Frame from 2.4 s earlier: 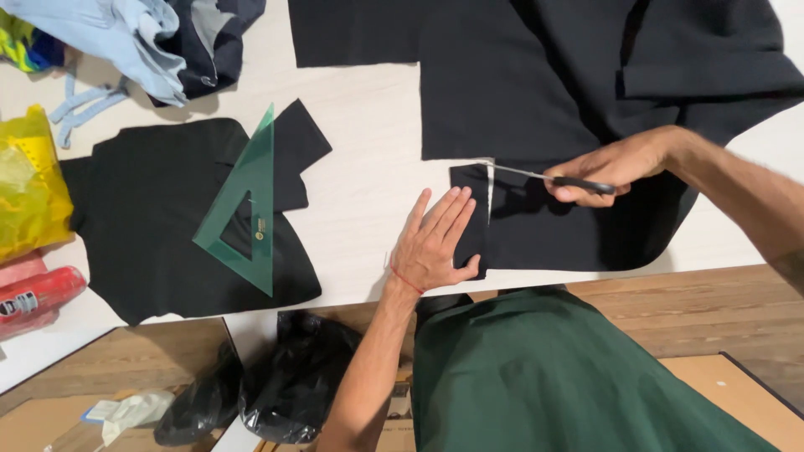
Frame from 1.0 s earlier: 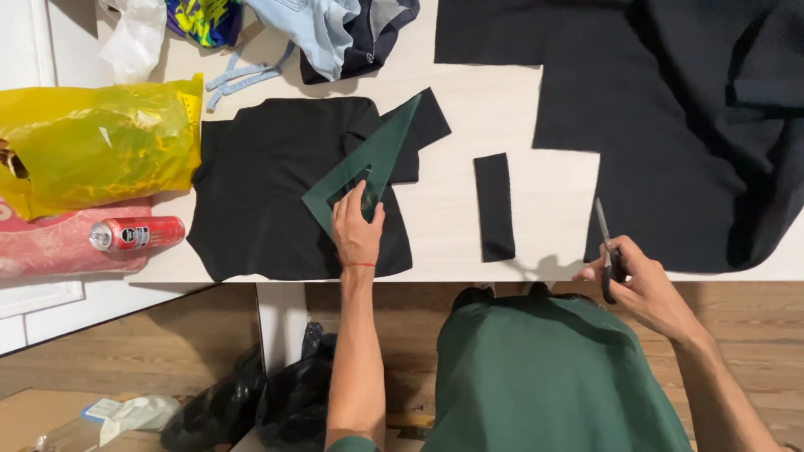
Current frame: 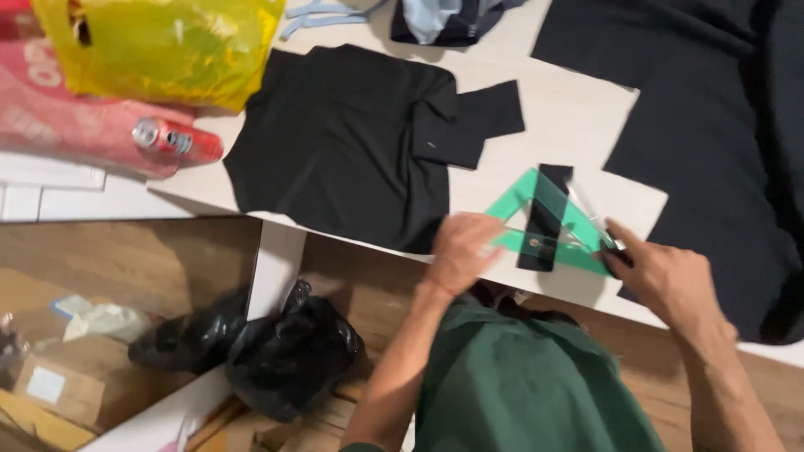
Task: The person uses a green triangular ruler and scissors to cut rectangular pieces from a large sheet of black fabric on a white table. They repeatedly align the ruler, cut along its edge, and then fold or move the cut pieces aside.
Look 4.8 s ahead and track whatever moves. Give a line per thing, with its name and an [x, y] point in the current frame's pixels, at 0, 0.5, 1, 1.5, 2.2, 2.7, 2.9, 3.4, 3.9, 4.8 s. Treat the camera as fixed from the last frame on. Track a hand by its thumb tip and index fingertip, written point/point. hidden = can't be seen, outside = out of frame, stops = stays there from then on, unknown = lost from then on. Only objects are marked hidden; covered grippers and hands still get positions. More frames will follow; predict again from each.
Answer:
black-handled scissors: [601, 229] [566, 237] stops
green triangular ruler: [543, 226] [565, 253] stops
black garment panel: [342, 148] [376, 174] [379, 159] [338, 159] [286, 157] [183, 173] [196, 151] [316, 172] [362, 206] [368, 213]
left hand: [496, 244]/[501, 231] [252, 189]/[237, 192] [245, 185]/[240, 182] [204, 171]/[209, 163] [106, 132]/[118, 127] outside outside [209, 87]/[220, 89] [360, 122]/[356, 122] [393, 182]/[392, 177]
right hand: [608, 261]/[614, 225] [419, 175]/[415, 158] [266, 118]/[264, 122] [223, 138]/[215, 128] [227, 159]/[232, 132] [248, 163]/[275, 135] [273, 163]/[285, 141] [381, 179]/[391, 183] [426, 239]/[434, 241] [429, 229]/[442, 218]

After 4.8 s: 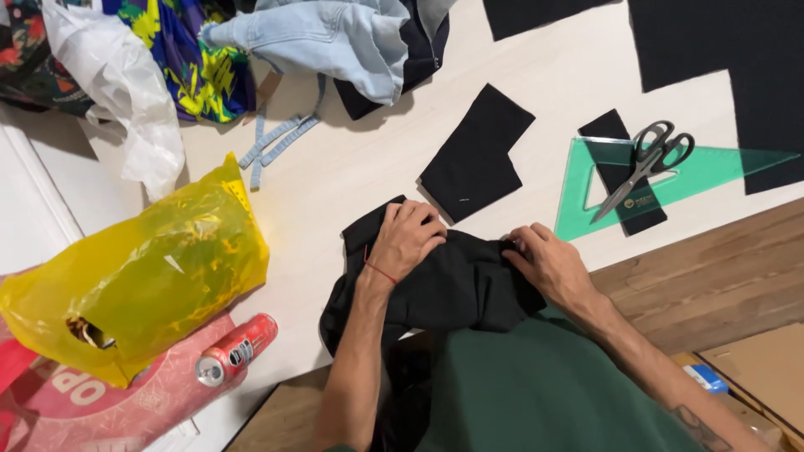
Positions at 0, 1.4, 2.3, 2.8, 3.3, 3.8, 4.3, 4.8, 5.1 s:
green triangular ruler: [634, 180] [634, 180] [634, 180] [634, 180] [634, 180] [634, 180] [634, 180] [643, 158] [689, 127]
black garment panel: [433, 279] [436, 285] [418, 291] [422, 288] [382, 275] [364, 260] [359, 252] stops
left hand: [443, 241]/[439, 237] [440, 233]/[430, 233] [518, 261]/[440, 235] [523, 270]/[441, 234] [488, 298]/[429, 231] [452, 321]/[429, 239] [444, 318]/[426, 231] stops
right hand: [507, 258]/[510, 238] [519, 260]/[515, 256] [529, 301]/[516, 263] [582, 248]/[573, 234] [550, 228]/[541, 211] [443, 195]/[426, 179] [537, 198]/[555, 164] [571, 216]/[621, 172] [630, 197]/[632, 163]

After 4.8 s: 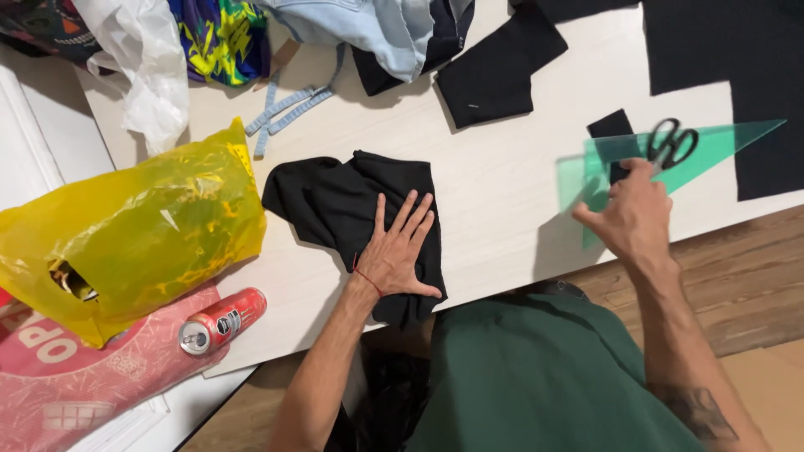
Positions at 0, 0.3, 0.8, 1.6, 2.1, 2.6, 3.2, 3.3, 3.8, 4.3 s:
green triangular ruler: [641, 166] [689, 136] [467, 214] [461, 217] stops
black garment panel: [364, 223] [365, 224] [351, 217] [348, 211] stops
left hand: [443, 299]/[432, 212] [441, 299]/[433, 212] [430, 284]/[418, 200] [432, 282]/[413, 195] [432, 282]/[413, 195] [430, 281]/[413, 197] [428, 280]/[416, 186] stops
right hand: [577, 207]/[628, 168] [642, 183]/[645, 151] [502, 278]/[482, 247] [473, 286]/[456, 263] stops

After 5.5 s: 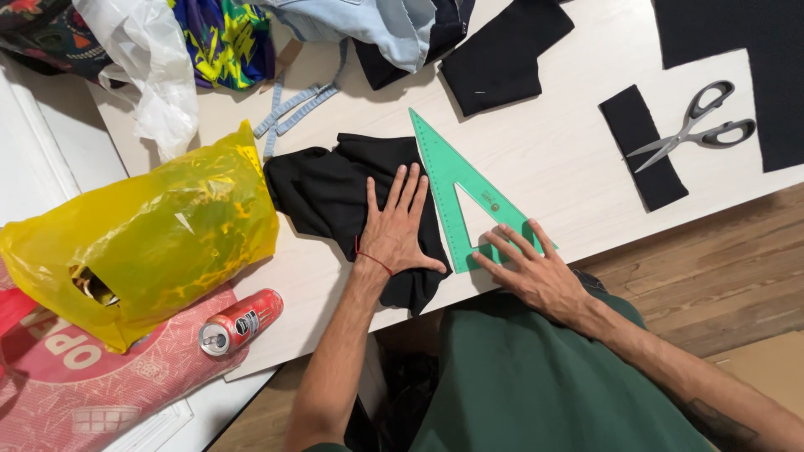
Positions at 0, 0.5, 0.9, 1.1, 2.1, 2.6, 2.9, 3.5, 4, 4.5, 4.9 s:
black-handled scissors: [687, 134] [687, 134] [687, 134] [687, 134] [719, 133] [705, 134] outside outside outside outside outside
green triangular ruler: [472, 210] [477, 233] [539, 241] [616, 259] [660, 121] [614, 119] [680, 107] [717, 118] [705, 113] stops
black garment panel: [361, 210] [347, 220] stops
left hand: [446, 274]/[428, 178] [423, 265]/[398, 190] [477, 246]/[486, 235] [561, 266]/[554, 212] [677, 188]/[643, 149] [642, 183]/[607, 146] [714, 176]/[677, 138] [738, 171]/[707, 131] [745, 184]/[729, 110] [734, 185]/[730, 123] [739, 189]/[733, 124]
right hand: [491, 280]/[474, 255] [515, 284]/[508, 270] [593, 257]/[587, 242] [676, 229]/[662, 226] [788, 89]/[769, 82] [758, 122]/[737, 96] outside outside outside outside outside

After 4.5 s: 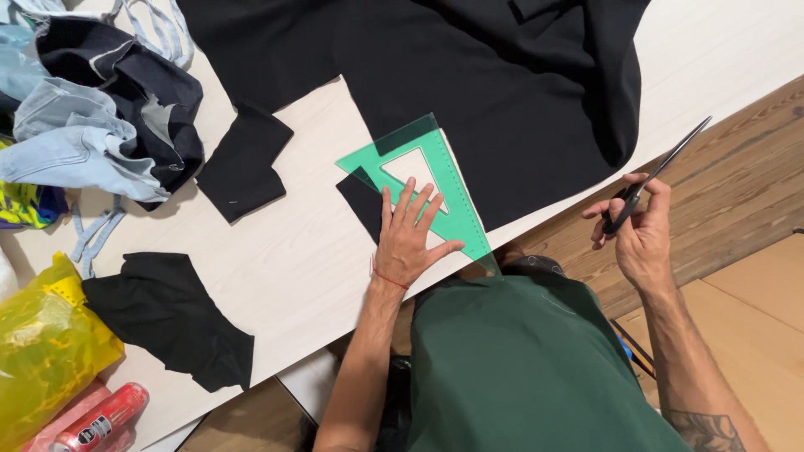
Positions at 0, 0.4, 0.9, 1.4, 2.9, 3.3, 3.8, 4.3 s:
black-handled scissors: [643, 186] [644, 183] [570, 209] [580, 189] [469, 182] [466, 175] stops
green triangular ruler: [421, 186] [423, 186] [425, 187] [426, 185] [406, 178] [415, 190] stops
left hand: [466, 244]/[441, 196] [469, 248]/[443, 198] [471, 247]/[445, 197] [472, 248]/[443, 199] [442, 180]/[418, 163] [434, 125]/[429, 124] [429, 122]/[429, 126] [428, 121]/[428, 128]
right hand: [616, 197]/[627, 185] [616, 195]/[627, 183] [561, 223]/[547, 212] [581, 202]/[559, 201] [463, 182]/[460, 206] [455, 179]/[456, 198] [453, 170]/[454, 190] [452, 173]/[453, 186]

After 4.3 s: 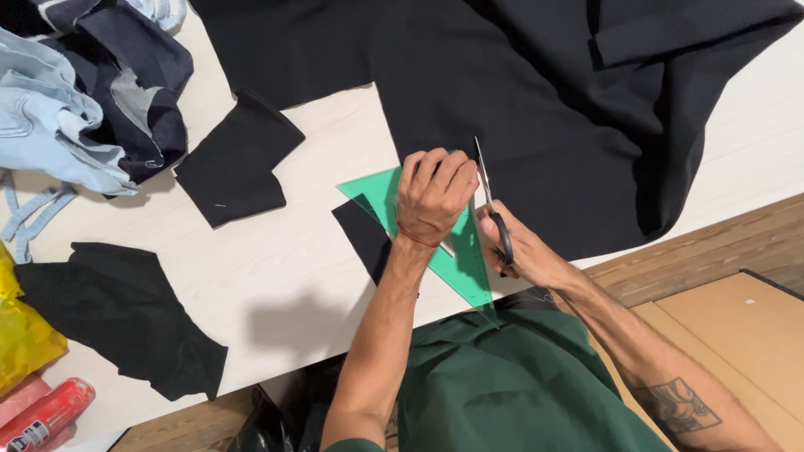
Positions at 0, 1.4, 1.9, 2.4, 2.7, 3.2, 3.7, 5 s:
black-handled scissors: [492, 211] [529, 283] [579, 319] [440, 298] [407, 313] [554, 262] [562, 226] [561, 321]
green triangular ruler: [437, 226] [430, 236] [428, 229] [412, 228] [377, 245] [373, 217] stops
small black rectangular fabric strip: [366, 236] [366, 236] [366, 236] [341, 282] [329, 314] [488, 229] [511, 204] [508, 217]
left hand: [471, 162]/[468, 167] [476, 172]/[479, 131] [418, 219]/[385, 186] [329, 265]/[309, 261] [346, 320]/[328, 307] [489, 217]/[477, 198] [503, 167]/[498, 140] [548, 295]/[542, 257]
right hand: [483, 218]/[478, 228] [531, 296]/[520, 304] [581, 344]/[569, 343] [460, 311]/[439, 278] [375, 357]/[393, 306] [508, 275]/[541, 265] [526, 257]/[565, 245] [557, 336]/[539, 341]

